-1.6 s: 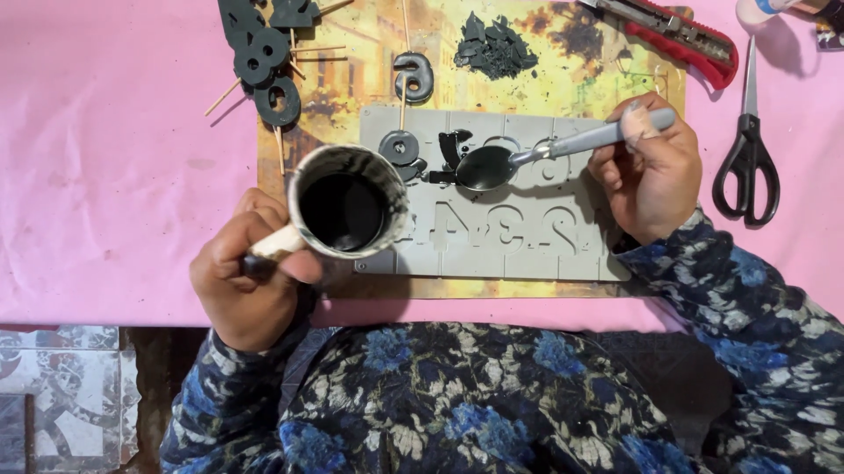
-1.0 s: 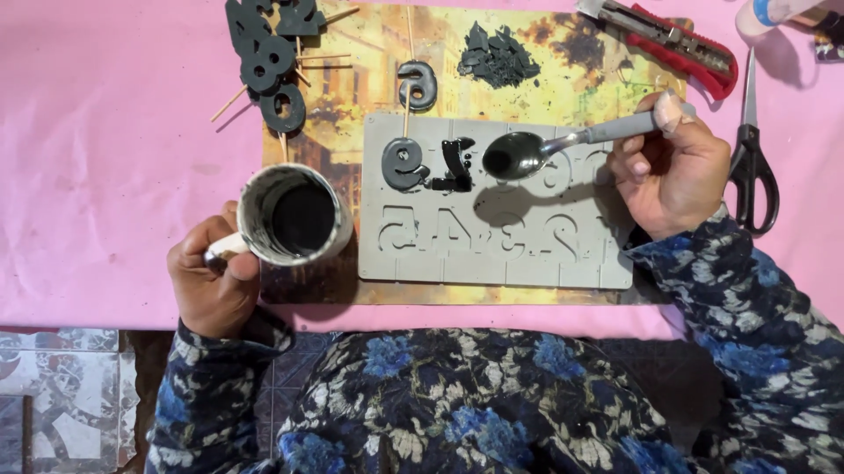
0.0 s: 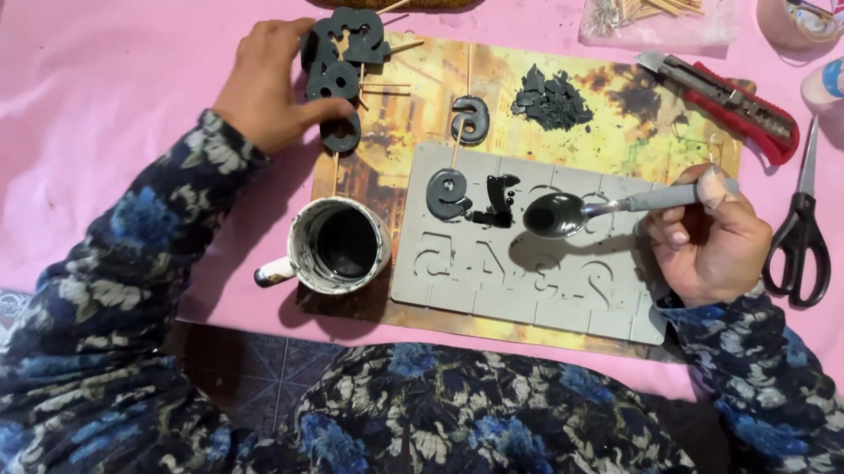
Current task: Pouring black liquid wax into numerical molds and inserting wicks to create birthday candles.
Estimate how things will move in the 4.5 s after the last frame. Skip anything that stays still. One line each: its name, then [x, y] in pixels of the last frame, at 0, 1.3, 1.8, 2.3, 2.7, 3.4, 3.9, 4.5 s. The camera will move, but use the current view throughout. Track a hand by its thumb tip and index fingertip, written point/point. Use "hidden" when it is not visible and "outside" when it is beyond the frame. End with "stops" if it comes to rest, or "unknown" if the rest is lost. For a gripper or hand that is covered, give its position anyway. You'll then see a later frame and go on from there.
metal spoon with gray handle: [617, 205] [589, 214] [570, 168] [412, 181] [373, 233] [361, 220] stops
left hand: [354, 110]/[316, 28] [376, 51]/[371, 29] [290, 96]/[292, 77] [289, 97]/[291, 96] [333, 166]/[306, 78] [307, 135]/[316, 95] [298, 144]/[286, 119] [268, 90]/[271, 77]
right hand: [705, 183]/[689, 182] [664, 184]/[655, 188] [667, 131]/[647, 143] [473, 130]/[469, 141] [399, 232]/[388, 200] [456, 78]/[454, 92] [322, 144]/[317, 122] [321, 141]/[301, 131]

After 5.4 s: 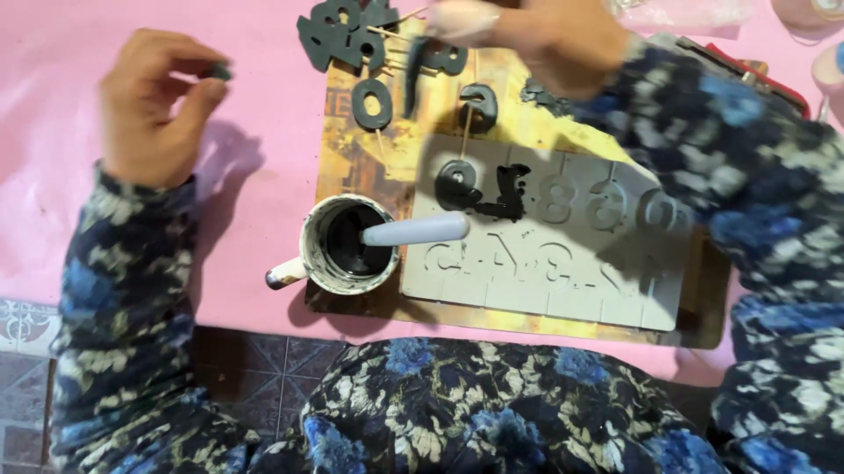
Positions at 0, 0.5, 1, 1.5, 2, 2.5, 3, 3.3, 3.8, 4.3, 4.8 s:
black number 7 candle on a stick: hidden [522, 164] [513, 180] [508, 198] [501, 204] [499, 204] stops
left hand: [219, 76]/[221, 65] [401, 445]/[420, 413] [519, 322]/[519, 302] [512, 291]/[516, 285] [505, 277]/[510, 280] [506, 276]/[510, 280] [506, 276]/[509, 281] [506, 279]/[511, 279] [493, 261]/[494, 269] stops

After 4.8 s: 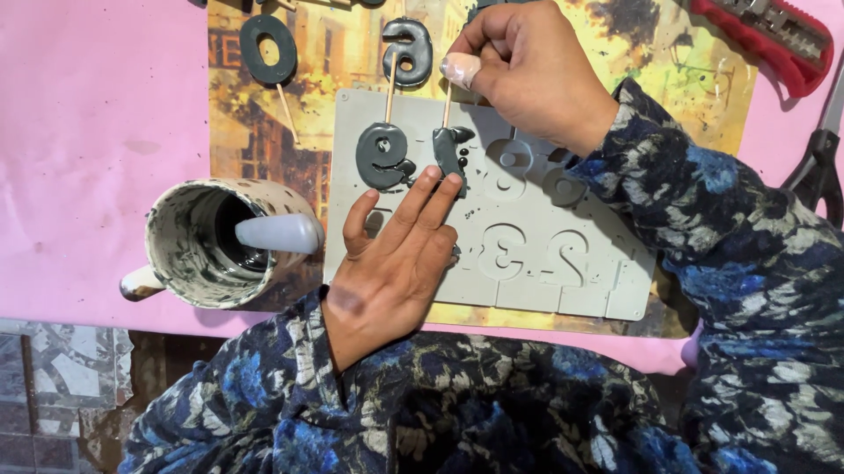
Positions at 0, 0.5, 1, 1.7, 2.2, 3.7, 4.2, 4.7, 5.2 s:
black number 7 candle on a stick: [447, 154] [449, 172] stops
small black wax fragment: hidden [433, 246] [432, 247] [428, 266] [427, 265] hidden hidden hidden [427, 195]
left hand: [442, 239]/[444, 245] [438, 257]/[433, 234] [459, 293]/[421, 239] [430, 280]/[424, 253] [426, 275]/[435, 239] [432, 247]/[433, 219] [429, 209]/[430, 199] [433, 204]/[428, 194] [428, 197]/[431, 181]
right hand: [449, 64]/[460, 72] [479, 107]/[467, 101] [443, 245]/[441, 246] [468, 227]/[451, 221] [470, 225]/[455, 222] [504, 165]/[496, 162] [487, 101]/[487, 96] [482, 98]/[482, 90] [480, 101]/[479, 92]

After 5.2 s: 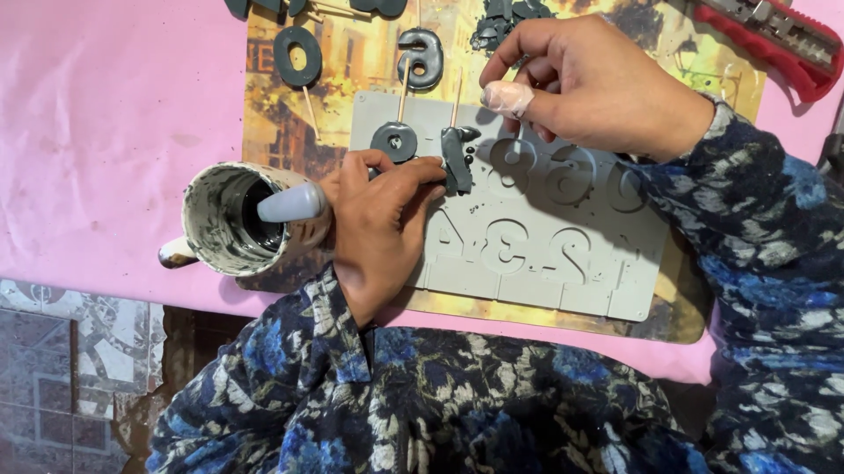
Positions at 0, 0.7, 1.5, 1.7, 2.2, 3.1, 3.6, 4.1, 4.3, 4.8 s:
left hand: [440, 186]/[442, 171] [430, 194]/[440, 173] [424, 204]/[433, 175] [430, 197]/[441, 162] [435, 189]/[443, 167] [419, 202]/[446, 161] [431, 191]/[451, 162] stops
right hand: [488, 97]/[488, 89] [491, 98]/[491, 92] [472, 181]/[488, 154] [470, 177]/[489, 155] [475, 160]/[485, 150] [480, 174]/[489, 155] [488, 172]/[490, 156] [482, 172]/[489, 156] [500, 164]/[490, 156] [477, 176]/[488, 157]

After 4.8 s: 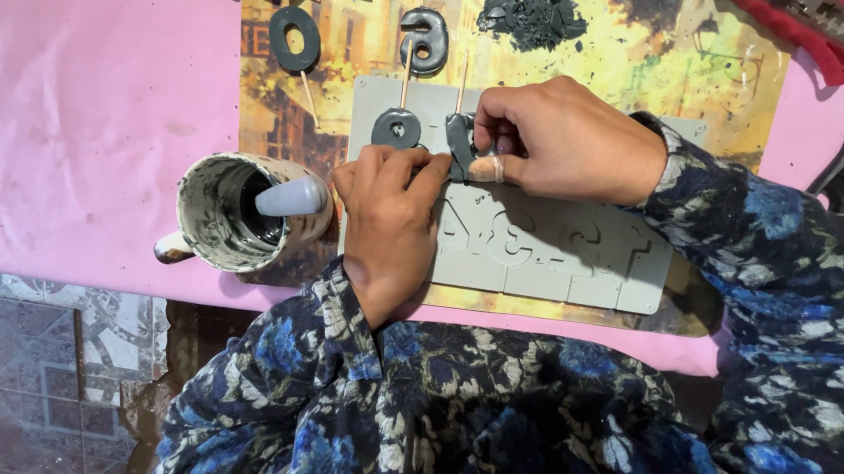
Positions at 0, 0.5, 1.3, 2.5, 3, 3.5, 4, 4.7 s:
left hand: [431, 182]/[448, 156] [460, 205]/[460, 168] [489, 249]/[454, 173] [497, 252]/[474, 174] [494, 246]/[473, 174] [481, 240]/[462, 172] [483, 236]/[464, 185] [481, 232]/[445, 170]
right hand: [477, 170]/[489, 149] [506, 157]/[491, 150] [491, 164]/[489, 151] [497, 34]/[510, 107] [495, 38]/[509, 111] [495, 41]/[508, 111] [495, 43]/[508, 112] [464, 169]/[512, 167]

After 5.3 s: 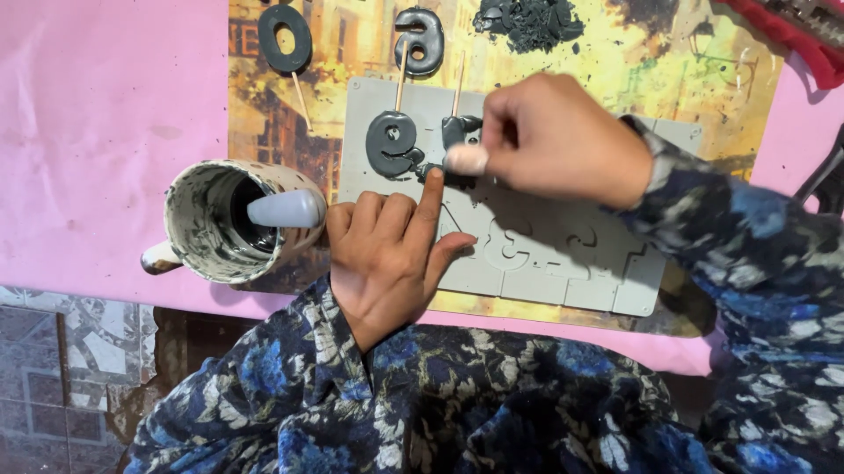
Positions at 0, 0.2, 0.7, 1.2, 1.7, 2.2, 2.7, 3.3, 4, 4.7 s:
white mug of black wax: [237, 220] [237, 220] [238, 224] [240, 242] [350, 243] [274, 231] [209, 236] [218, 238] [227, 246] [281, 249]
metal spoon with gray handle: [265, 209] [265, 209] [268, 195] [320, 170] [507, 196] [596, 160] [585, 139] [587, 142] [596, 137] [607, 127]
left hand: [473, 237]/[437, 173] [466, 329]/[441, 286] [155, 263]/[182, 236] [183, 272]/[195, 289] [303, 265]/[265, 287] [231, 252]/[213, 286] [129, 296]/[160, 292] [142, 298]/[163, 294] [149, 306]/[174, 297] [215, 287]/[211, 296]
right hand: [458, 156]/[498, 160] [511, 74]/[500, 92] [284, 228]/[263, 183] [334, 148]/[310, 145] [688, 130]/[627, 136] [773, 108]/[718, 118] [692, 108]/[671, 109] [710, 98]/[678, 112] [714, 97]/[682, 104] [757, 69]/[708, 84]

